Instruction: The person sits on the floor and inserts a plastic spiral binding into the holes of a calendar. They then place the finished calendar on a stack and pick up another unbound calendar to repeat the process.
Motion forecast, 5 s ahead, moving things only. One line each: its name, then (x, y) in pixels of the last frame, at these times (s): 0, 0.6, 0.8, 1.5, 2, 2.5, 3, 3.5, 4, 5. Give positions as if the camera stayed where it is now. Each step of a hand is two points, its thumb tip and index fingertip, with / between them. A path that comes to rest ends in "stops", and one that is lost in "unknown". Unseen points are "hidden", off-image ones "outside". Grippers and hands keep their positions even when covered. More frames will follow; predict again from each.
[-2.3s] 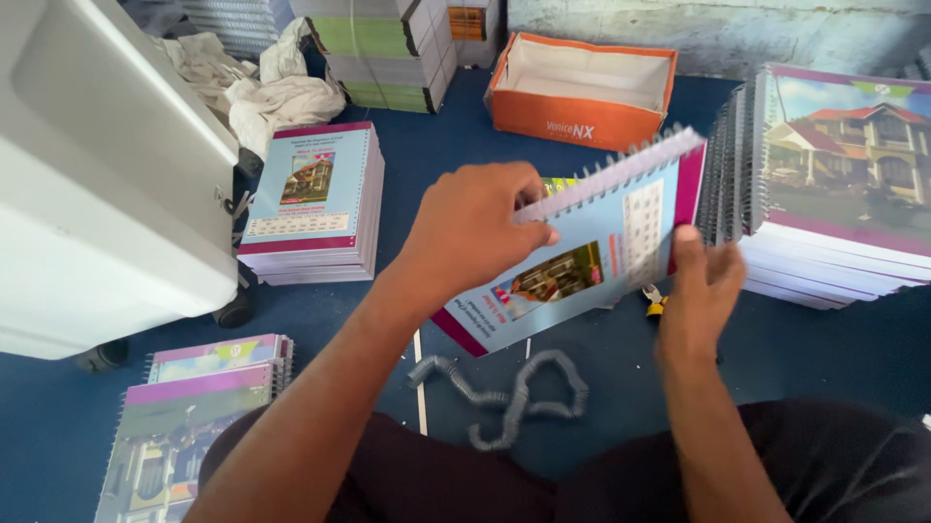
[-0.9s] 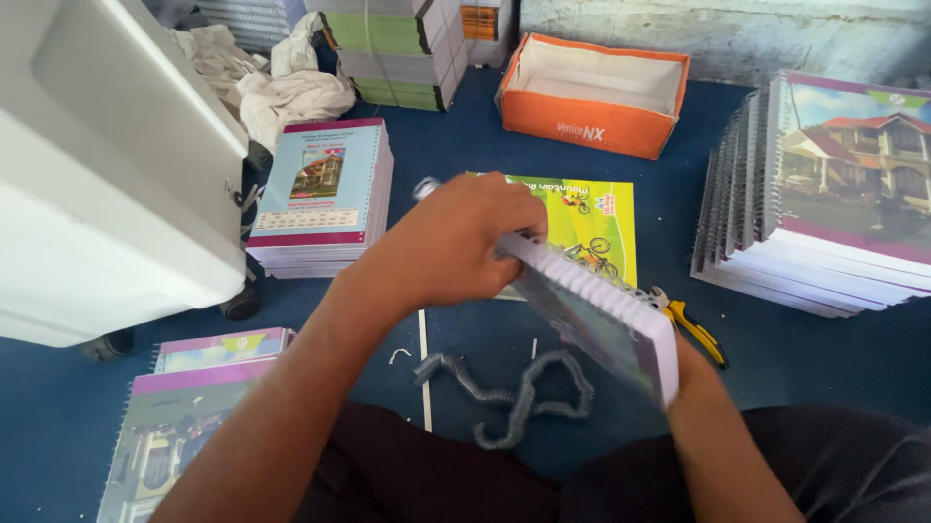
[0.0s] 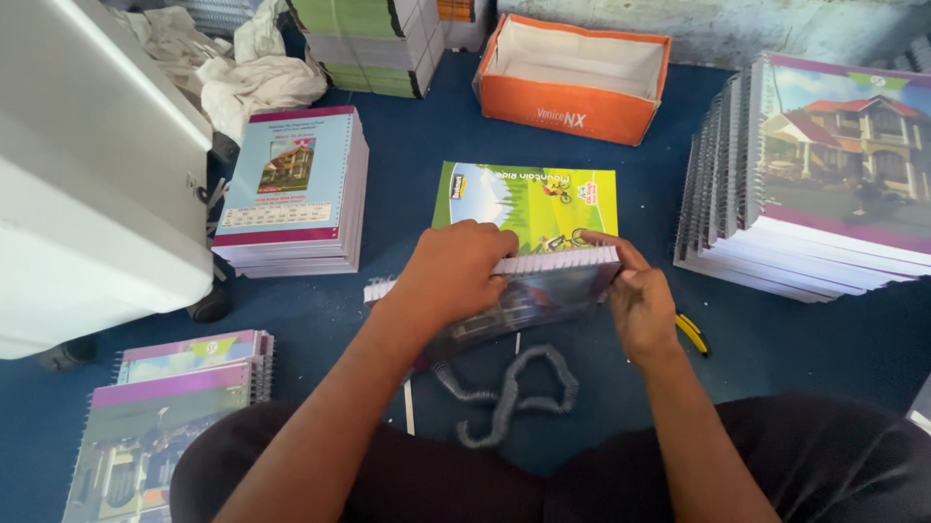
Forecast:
spiral-bound calendar with house picture: (502, 295) (505, 282) (504, 282) (497, 277) stops
left hand: (505, 281)/(507, 258) (514, 271)/(516, 249) (515, 280)/(511, 255) (608, 258)/(613, 228) (610, 260)/(609, 242) (610, 263)/(609, 242) (613, 260)/(602, 239) (608, 257)/(598, 239) (608, 260)/(620, 227) (609, 260)/(612, 239)
right hand: (629, 275)/(586, 241) (577, 280)/(588, 253) (574, 283)/(585, 252) (622, 256)/(616, 246) (619, 252)/(608, 246) (620, 253)/(617, 250) (617, 256)/(612, 254) (619, 251)/(613, 253) (631, 242)/(626, 243) (627, 238)/(630, 247)

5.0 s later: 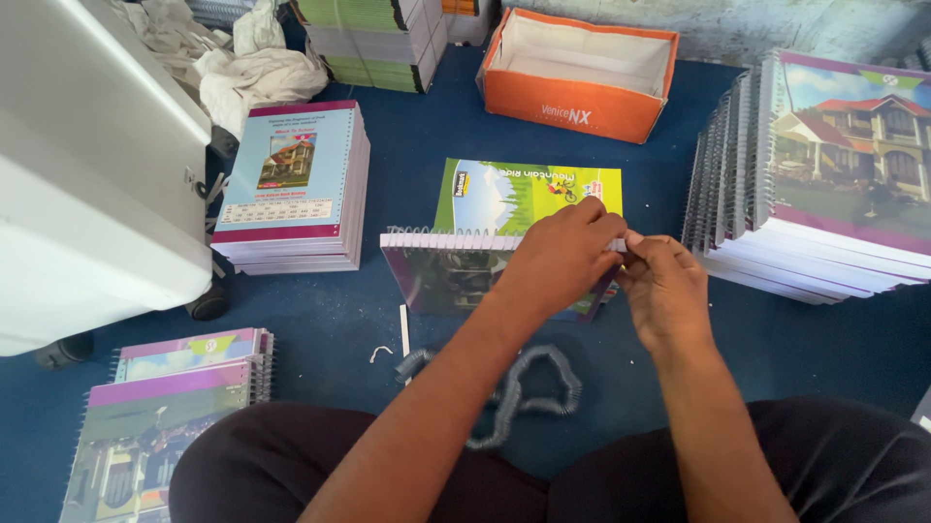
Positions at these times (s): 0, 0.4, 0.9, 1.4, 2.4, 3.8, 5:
spiral-bound calendar with house picture: (499, 270) (497, 279) (510, 268) (518, 267) (529, 268) (711, 125) (857, 158)
left hand: (618, 257)/(622, 235) (614, 260)/(616, 230) (430, 270)/(391, 183) (420, 261)/(410, 242) (445, 274)/(435, 248) (637, 198)/(636, 177) (816, 135)/(786, 137)
right hand: (636, 235)/(639, 243) (622, 249)/(627, 224) (589, 274)/(592, 247) (583, 269)/(594, 245) (572, 266)/(585, 192) (841, 87)/(832, 59) outside

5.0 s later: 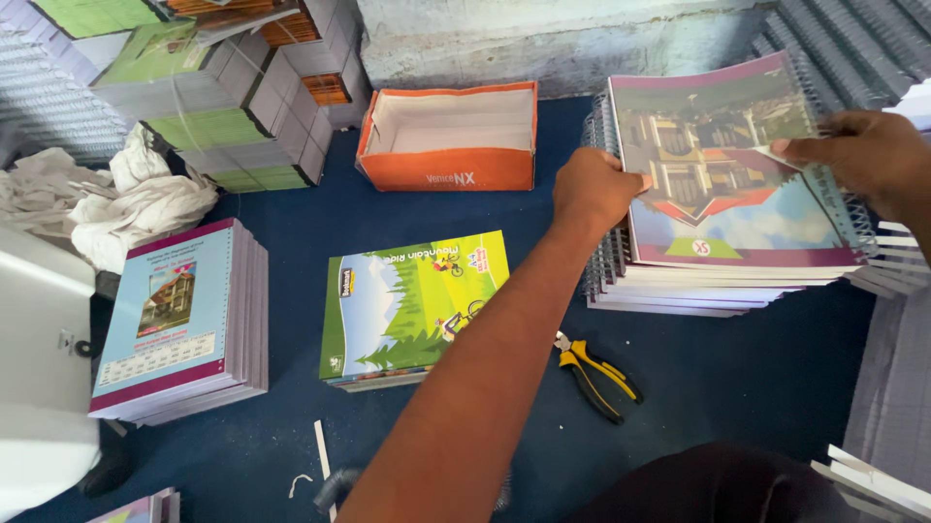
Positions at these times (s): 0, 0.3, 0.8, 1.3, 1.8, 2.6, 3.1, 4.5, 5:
spiral-bound calendar with house picture: (727, 167) (724, 169) (718, 168) (686, 164) stops
unbound punched calendar with house picture: (166, 311) (166, 311) (166, 311) (166, 311) (166, 311) (166, 311) (166, 311) (151, 306) (147, 306)
left hand: (649, 182)/(627, 184) (649, 181)/(625, 183) (639, 181)/(619, 178) (615, 188)/(577, 175) (460, 255)/(448, 242) (222, 356)/(220, 350) (242, 328)/(204, 327) (224, 334)/(202, 335) (214, 328)/(191, 325)
right hand: (784, 148)/(825, 139) (776, 152)/(830, 135) (774, 153)/(832, 135) (756, 122)/(819, 74) (539, 208)/(543, 193) (422, 341)/(423, 332) (411, 341)/(415, 334) stops

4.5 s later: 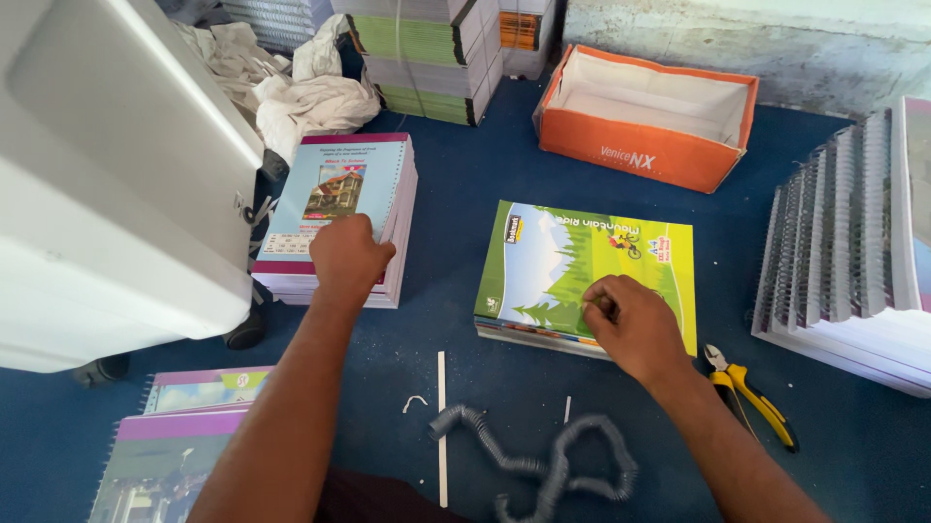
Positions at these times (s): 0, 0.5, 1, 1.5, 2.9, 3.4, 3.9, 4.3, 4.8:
unbound punched calendar with house picture: (333, 200) (332, 198) (332, 206) (349, 243) (521, 209) (542, 262) (575, 274) (579, 295) (582, 293)
left hand: (385, 248)/(365, 243) (382, 238)/(360, 230) (379, 246)/(358, 240) (398, 277)/(377, 269) (374, 193)/(458, 210) (397, 195)/(504, 242) (492, 261)/(511, 253) (496, 287)/(508, 283) (504, 286)/(508, 282)
right hand: (588, 309)/(591, 302) (586, 310)/(587, 302) (589, 308)/(588, 291) (444, 248)/(444, 259) (570, 191)/(572, 163) (687, 288)/(635, 239) (655, 324)/(615, 280) (635, 376)/(601, 327) (603, 379)/(611, 326)

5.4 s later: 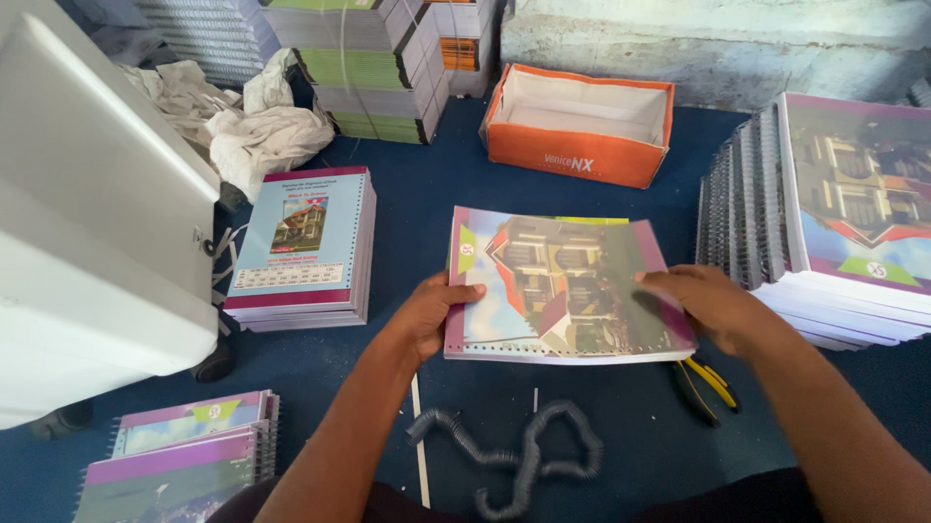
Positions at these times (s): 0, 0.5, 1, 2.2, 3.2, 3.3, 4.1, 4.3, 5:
unbound punched calendar with house picture: (564, 286) (572, 226) (567, 244) (563, 236) (552, 275) stops
left hand: (482, 287)/(485, 275) (476, 259)/(475, 239) (476, 256)/(462, 231) (467, 254)/(454, 230) (473, 271)/(467, 261) (473, 270)/(465, 262) (477, 278)/(433, 237) (476, 257)/(434, 222) (539, 484)/(563, 482)
right hand: (644, 278)/(645, 288) (646, 256)/(646, 240) (651, 262)/(653, 232) (627, 261)/(641, 235) (618, 279)/(622, 260) (618, 279)/(622, 261) (615, 282)/(642, 260) (622, 278)/(646, 267) (656, 282)/(675, 240)

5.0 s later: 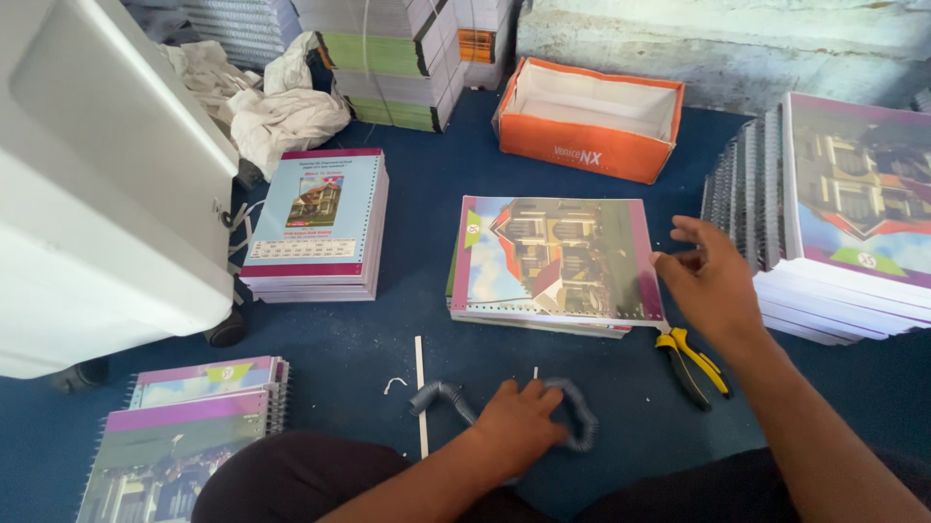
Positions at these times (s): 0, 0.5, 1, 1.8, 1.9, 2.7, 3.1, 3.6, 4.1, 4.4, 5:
clear plastic spiral coil: (531, 418) (556, 411) (535, 356) (575, 353) (574, 346) (527, 349) (516, 352) stops
left hand: (538, 445)/(561, 445) (566, 414)/(559, 389) (545, 310)/(539, 305) (608, 387)/(618, 343) (608, 377)/(610, 334) (575, 323)/(548, 277) (561, 298)/(553, 277) (554, 299)/(551, 291) (559, 301)/(554, 296) (565, 305)/(562, 302) (558, 303)/(562, 300)
right hand: (657, 257)/(677, 219) (631, 289)/(626, 269) (593, 326)/(585, 303) (588, 313)/(567, 308) (590, 309)/(568, 309) (584, 305)/(573, 303) (597, 296)/(589, 294) (591, 296)/(586, 299) (563, 327)/(567, 290) (574, 327)/(562, 293) (583, 327)/(571, 289)

